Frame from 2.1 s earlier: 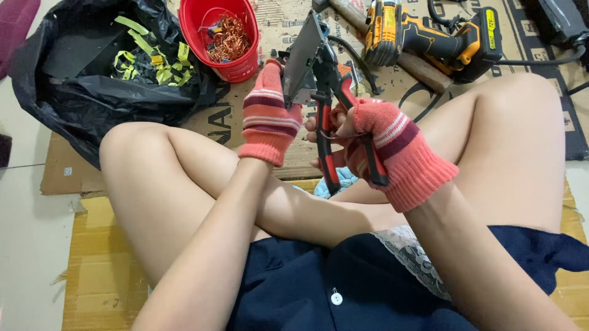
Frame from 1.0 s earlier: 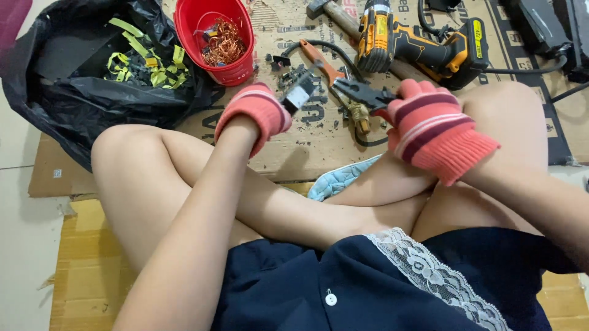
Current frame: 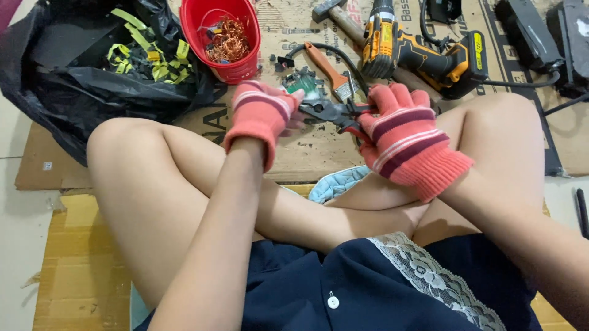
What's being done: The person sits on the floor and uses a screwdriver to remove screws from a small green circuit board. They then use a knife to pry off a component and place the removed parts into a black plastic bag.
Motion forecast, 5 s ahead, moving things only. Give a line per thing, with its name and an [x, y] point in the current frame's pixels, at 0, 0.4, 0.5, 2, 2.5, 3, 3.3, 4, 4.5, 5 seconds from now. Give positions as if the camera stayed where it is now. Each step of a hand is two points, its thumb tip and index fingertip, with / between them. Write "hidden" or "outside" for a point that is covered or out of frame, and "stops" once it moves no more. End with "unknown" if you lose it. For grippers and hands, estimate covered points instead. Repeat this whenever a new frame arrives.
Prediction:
green circuit board with metal heat sink: [299, 94] [275, 108] [275, 108] [278, 118] [293, 126] [295, 119] stops
pliers with red and black handles: [345, 117] [392, 104] [398, 103] [385, 95] [392, 100] stops
screwdriver with wrapped yellowish handle: [360, 116] [360, 116] [360, 116] [360, 116] [355, 107] [385, 108] [372, 125] [374, 111] [369, 114] [368, 111]
left hand: [304, 97]/[294, 100] [293, 62]/[282, 57] [300, 69]/[287, 61] [295, 130]/[276, 87] [308, 143]/[299, 113] [297, 142]/[305, 103] [298, 136]/[307, 101] [294, 139]/[303, 105] [297, 141]/[305, 104] [296, 137]/[304, 110]
right hand: [357, 138]/[368, 120] [403, 127]/[408, 113] [405, 116]/[417, 111] [392, 107]/[401, 106] [349, 113]/[364, 115] [382, 124]/[382, 112] [369, 143]/[364, 130] [370, 143]/[358, 130] [371, 146]/[357, 130] [369, 143]/[359, 135]

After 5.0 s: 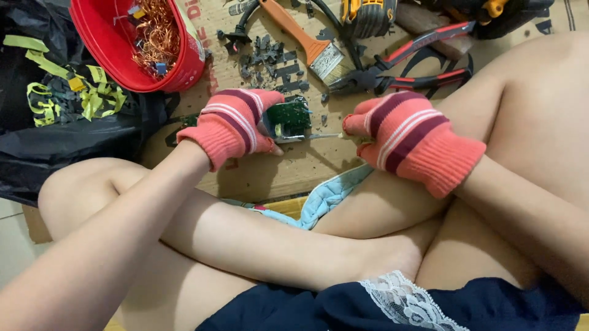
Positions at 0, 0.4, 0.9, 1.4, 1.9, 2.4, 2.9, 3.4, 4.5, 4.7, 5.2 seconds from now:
green circuit board with metal heat sink: [274, 121] [275, 120] [275, 120] [276, 121] [266, 135] [271, 125] [291, 117] [298, 118] [309, 114] [308, 117] [304, 114]
screwdriver with wrapped yellowish handle: [348, 136] [351, 135] [332, 140] [341, 139] [334, 139] [303, 149] [332, 145] [335, 147] [329, 140] stops
left hand: [274, 150]/[279, 105] [275, 149]/[279, 104] [276, 152]/[280, 106] [275, 152]/[276, 109] [276, 155]/[273, 119] [281, 155]/[269, 112] [309, 172]/[295, 133] [294, 160]/[289, 114] [313, 151]/[294, 95] [318, 144]/[292, 94] [311, 140]/[292, 102]
right hand: [365, 145]/[352, 133] [361, 144]/[350, 132] [355, 160]/[346, 151] [351, 152]/[340, 134] [334, 157]/[327, 139] [301, 167]/[297, 177] [328, 167]/[329, 150] [333, 173]/[332, 154] [311, 155]/[324, 140] [325, 152]/[336, 132] [321, 158]/[329, 142]

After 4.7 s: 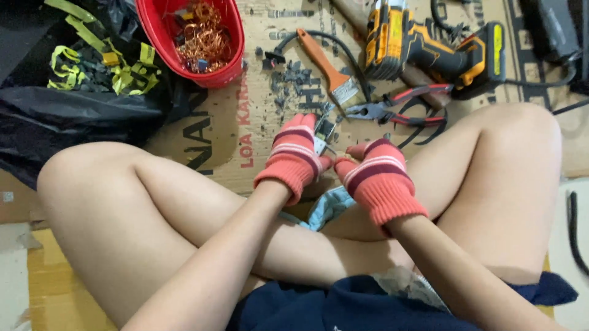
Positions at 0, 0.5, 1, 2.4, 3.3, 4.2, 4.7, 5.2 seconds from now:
green circuit board with metal heat sink: [321, 136] [319, 132] [317, 134] [319, 134] [279, 146] stops
screwdriver with wrapped yellowish handle: [342, 156] [339, 162] [337, 170] [331, 160] [362, 151] [487, 169] [478, 181] [447, 164]
left hand: [330, 159]/[311, 114] [325, 154]/[311, 121] [324, 153]/[310, 118] [328, 153]/[310, 117] [314, 121]/[285, 73] [427, 116]/[433, 109] [398, 131]/[397, 122] [372, 150]/[369, 140]
right hand: [343, 163]/[348, 150] [334, 169]/[337, 159] [327, 170]/[335, 159] [330, 160]/[334, 150] [359, 142]/[347, 143] [462, 173]/[451, 160] [452, 166]/[437, 156] [428, 157]/[414, 154]

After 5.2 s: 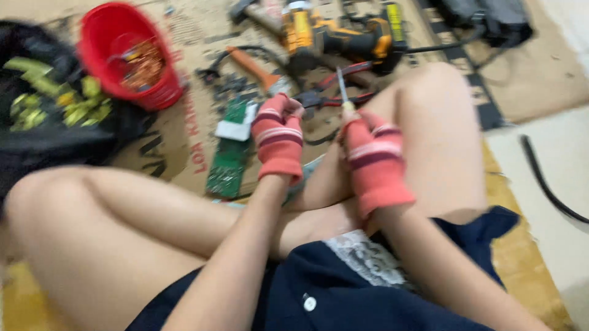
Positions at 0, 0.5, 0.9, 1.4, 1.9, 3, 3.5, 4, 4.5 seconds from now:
screwdriver with wrapped yellowish handle: [348, 109] [334, 99] [299, 114] [290, 127] [299, 134] stops
yellow and black cordless drill: [342, 39] [342, 39] [342, 39] [342, 39] [342, 39] [382, 9] [386, 5] stops
knife with yellow handle: hidden hidden hidden hidden hidden [341, 41] [330, 38] [351, 55] [365, 14]
small dark electronic component: hidden hidden [273, 125] [258, 137] [258, 138] [252, 136] [254, 140] [250, 140] [256, 136]
left hand: [324, 138]/[321, 131] [333, 111]/[327, 103] [267, 113]/[272, 110] [244, 128]/[256, 124] [251, 130]/[256, 129] [245, 132]/[254, 128] [250, 134]/[257, 133] [246, 136]/[254, 133] [252, 136]/[258, 131]
right hand: [350, 117]/[343, 122] [334, 107]/[340, 97] [296, 120]/[299, 111] [291, 135]/[294, 121] [307, 127]/[311, 128] [390, 26]/outside [334, 53]/[348, 37] [323, 52]/[344, 44] [370, 14]/[371, 7]

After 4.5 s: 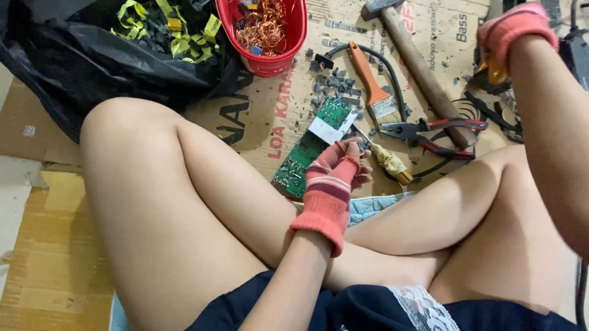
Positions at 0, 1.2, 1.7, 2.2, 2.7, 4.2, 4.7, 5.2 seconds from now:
knife with yellow handle: [493, 60] [469, 80] [461, 58] [453, 36] [480, 64] outside outside [383, 8]
left hand: [356, 145]/[361, 143] [357, 151]/[361, 151] [356, 148]/[359, 148] [357, 148]/[361, 149] [353, 148]/[357, 148] [350, 151]/[355, 154] [346, 142]/[353, 152] [353, 141]/[359, 148]
right hand: [506, 65]/[509, 58] [486, 87]/[481, 70] [446, 76]/[453, 66] [438, 49]/[445, 52] [466, 28]/[465, 40] [415, 13]/outside [264, 4]/outside [383, 38]/[367, 45]

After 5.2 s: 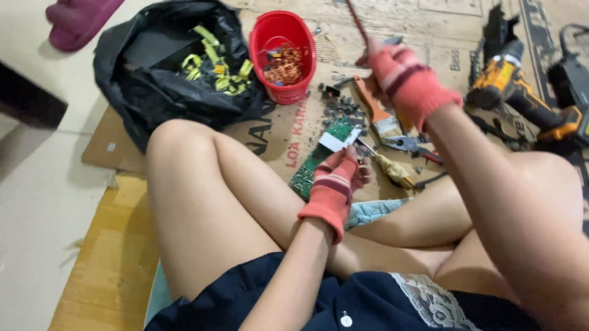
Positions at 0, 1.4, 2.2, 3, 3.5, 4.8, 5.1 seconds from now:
knife with yellow handle: [370, 44] [356, 128] [369, 119] [362, 142] [354, 138] [368, 142] [364, 140]
small dark electronic component: [356, 153] [350, 135] [353, 135] [354, 134] [352, 132] [356, 145] [353, 140]
left hand: [353, 146]/[359, 153] [338, 115]/[347, 121] [348, 127]/[355, 135] [348, 129]/[352, 135] [345, 131]/[346, 133] [344, 118]/[352, 130] [339, 114]/[343, 125]
right hand: [366, 62]/[356, 69] [364, 145]/[354, 111] [382, 143]/[368, 124] [372, 158]/[353, 125] [362, 152]/[351, 124] [376, 157]/[364, 117] [375, 154]/[361, 120]

